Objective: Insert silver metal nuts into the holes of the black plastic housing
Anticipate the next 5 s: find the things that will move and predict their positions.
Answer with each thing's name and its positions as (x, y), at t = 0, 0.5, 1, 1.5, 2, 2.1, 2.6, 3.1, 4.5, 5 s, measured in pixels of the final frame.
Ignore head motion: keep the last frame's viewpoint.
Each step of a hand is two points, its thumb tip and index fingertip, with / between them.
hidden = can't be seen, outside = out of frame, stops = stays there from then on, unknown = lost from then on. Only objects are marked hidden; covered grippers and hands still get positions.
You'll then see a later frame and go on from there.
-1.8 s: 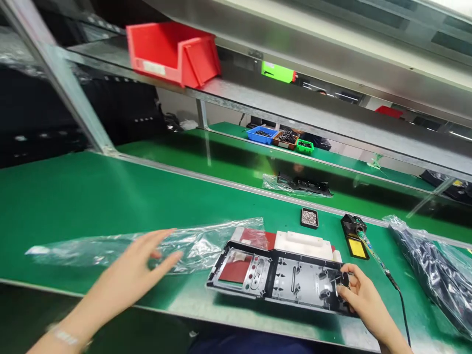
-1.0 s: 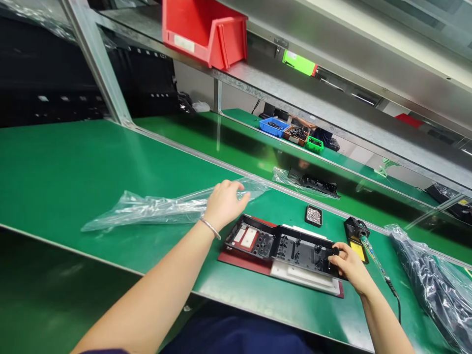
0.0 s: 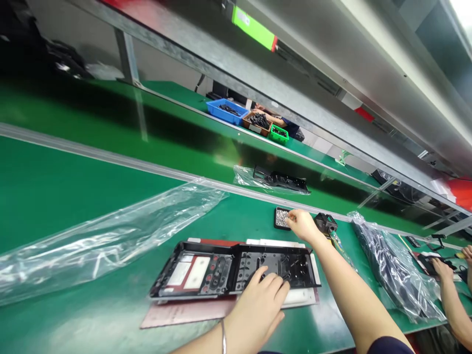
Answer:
silver metal nut: hidden hidden hidden hidden hidden hidden (275, 278) (272, 282) (291, 258) (290, 259)
silver metal nut: hidden hidden hidden hidden hidden hidden (274, 275) (271, 264) (272, 270) (272, 269)
silver metal nut: hidden hidden hidden hidden hidden hidden (269, 271) (268, 270) (264, 280) (263, 279)
left hand: (285, 314)/(289, 291) (284, 289)/(285, 284) (283, 289)/(285, 283) (279, 271)/(280, 278) (266, 253)/(274, 248) (268, 255)/(275, 250) (272, 265)/(285, 258) (268, 271)/(279, 262) (263, 278)/(271, 275) unknown
right hand: (287, 222)/(288, 220) (280, 224)/(281, 216) (281, 232)/(280, 230) (284, 229)/(282, 229) (271, 253)/(265, 253) (271, 261)/(262, 261) (291, 275)/(281, 272) (279, 288)/(273, 276) (295, 260)/(291, 257) (295, 260)/(290, 257)

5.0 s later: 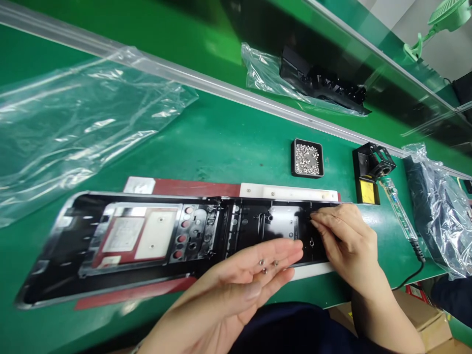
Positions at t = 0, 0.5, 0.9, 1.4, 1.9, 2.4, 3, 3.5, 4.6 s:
silver metal nut: (276, 265) (276, 266) (276, 267) (280, 276) (315, 248) (313, 245) stops
silver metal nut: (262, 264) (261, 264) (261, 265) (271, 273) (274, 281) (273, 281) (271, 284) hidden (268, 220)
silver metal nut: (265, 273) (265, 274) (265, 276) (273, 284) (273, 289) (273, 290) (270, 294) hidden hidden
right hand: (319, 221)/(313, 220) (330, 243)/(325, 236) (295, 275)/(285, 269) (297, 280)/(285, 274) (324, 250)/(319, 246) (320, 244)/(314, 241) (291, 294)/(277, 291) (286, 291)/(268, 289) (277, 251)/(268, 231)

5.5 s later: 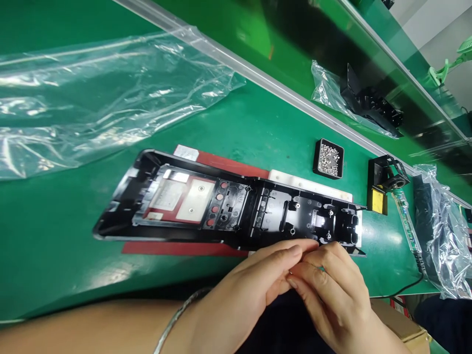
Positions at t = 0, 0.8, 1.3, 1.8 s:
left hand: (298, 249)/(309, 245) (319, 280)/(331, 280) (322, 300)/(329, 322) (318, 280)/(327, 290)
right hand: (299, 278)/(290, 271) (308, 240)/(299, 241) (305, 260)/(295, 251) (322, 261)/(308, 248)

